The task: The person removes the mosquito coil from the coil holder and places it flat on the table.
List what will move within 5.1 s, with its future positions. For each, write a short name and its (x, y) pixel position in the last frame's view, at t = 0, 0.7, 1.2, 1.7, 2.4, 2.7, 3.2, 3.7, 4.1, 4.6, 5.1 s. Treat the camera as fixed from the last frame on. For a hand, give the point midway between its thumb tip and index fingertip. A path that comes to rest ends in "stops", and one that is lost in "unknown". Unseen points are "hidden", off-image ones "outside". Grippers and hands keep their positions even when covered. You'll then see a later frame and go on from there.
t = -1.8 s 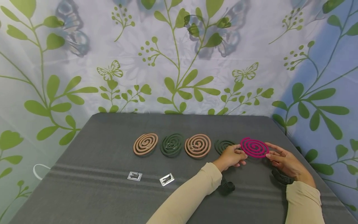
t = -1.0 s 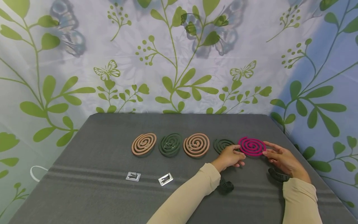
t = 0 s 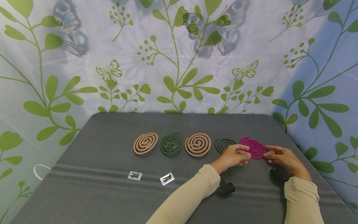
left hand: (254, 153) (250, 146) (247, 145) (241, 143) (221, 140) (213, 137) (201, 132) (196, 133) (193, 135) (190, 137) (188, 139)
right hand: (269, 152) (268, 141) (262, 137) (253, 134) (241, 132) (235, 133) (223, 137) (213, 142) (210, 144) (210, 146) (210, 147)

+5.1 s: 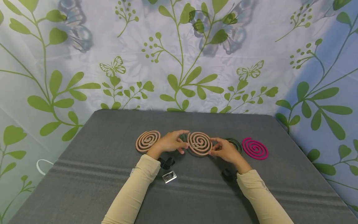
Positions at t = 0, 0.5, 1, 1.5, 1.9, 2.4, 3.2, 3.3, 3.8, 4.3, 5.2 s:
tan spiral mosquito coil: (200, 143) (200, 143) (200, 142) (200, 142) (201, 140) (200, 137) (199, 137) (199, 138) (197, 151) (197, 159) (197, 166)
left hand: (191, 138) (192, 139) (192, 140) (193, 139) (193, 138) (193, 134) (190, 134) (190, 136) (188, 148) (188, 156) (187, 165)
right hand: (212, 147) (211, 147) (212, 147) (213, 146) (213, 145) (214, 140) (217, 139) (216, 140) (213, 149) (212, 157) (211, 163)

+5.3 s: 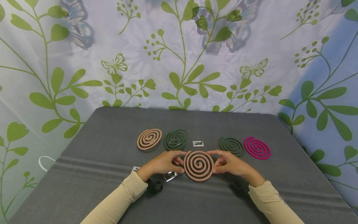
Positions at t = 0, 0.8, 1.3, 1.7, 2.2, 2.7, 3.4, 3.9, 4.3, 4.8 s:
left hand: (188, 164) (187, 164) (186, 162) (183, 156) (176, 137) (172, 129) (169, 134) (167, 136) stops
right hand: (212, 163) (213, 165) (213, 161) (211, 156) (206, 148) (200, 142) (188, 136) (188, 139) stops

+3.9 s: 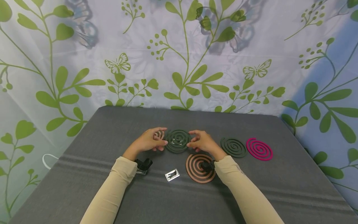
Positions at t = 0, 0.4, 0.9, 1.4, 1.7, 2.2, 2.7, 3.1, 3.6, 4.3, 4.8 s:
dark green spiral mosquito coil: (177, 141) (177, 141) (178, 140) (178, 138) (178, 136) (182, 136) (186, 137) (190, 138) (196, 142) (206, 150) (215, 156)
left hand: (169, 136) (169, 137) (169, 138) (169, 137) (170, 136) (173, 135) (177, 136) (181, 137) (188, 140) (199, 148) (208, 154)
right hand: (190, 139) (190, 140) (191, 139) (192, 137) (192, 136) (195, 135) (199, 136) (203, 138) (209, 142) (219, 150) (228, 154)

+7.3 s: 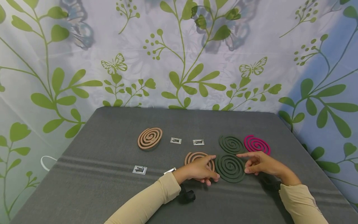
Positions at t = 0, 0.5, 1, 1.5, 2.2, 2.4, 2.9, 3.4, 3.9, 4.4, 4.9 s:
left hand: (221, 165) (221, 167) (219, 170) (209, 165) (194, 151) (189, 148) (176, 139) (163, 131) (150, 127) (145, 130) (142, 132)
right hand: (243, 164) (245, 163) (245, 160) (236, 157) (219, 151) (215, 150) (202, 147) (194, 143) (185, 141) (177, 139) (170, 135)

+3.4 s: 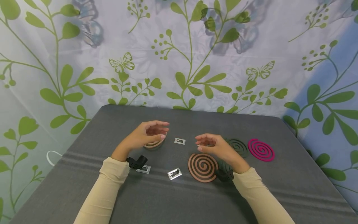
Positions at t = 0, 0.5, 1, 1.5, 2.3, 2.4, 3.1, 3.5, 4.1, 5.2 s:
tan spiral mosquito coil: (154, 139) (154, 139) (154, 139) (154, 139) (154, 139) (154, 137) (153, 137) (153, 136) (154, 134) (160, 130)
left hand: (169, 131) (156, 126) (149, 129) (147, 132) (145, 135) (145, 135) (145, 138) (145, 137) (145, 134) (152, 131)
right hand: (199, 144) (190, 142) (182, 139) (175, 135) (167, 133) (167, 133) (166, 137) (166, 136) (167, 133) (175, 128)

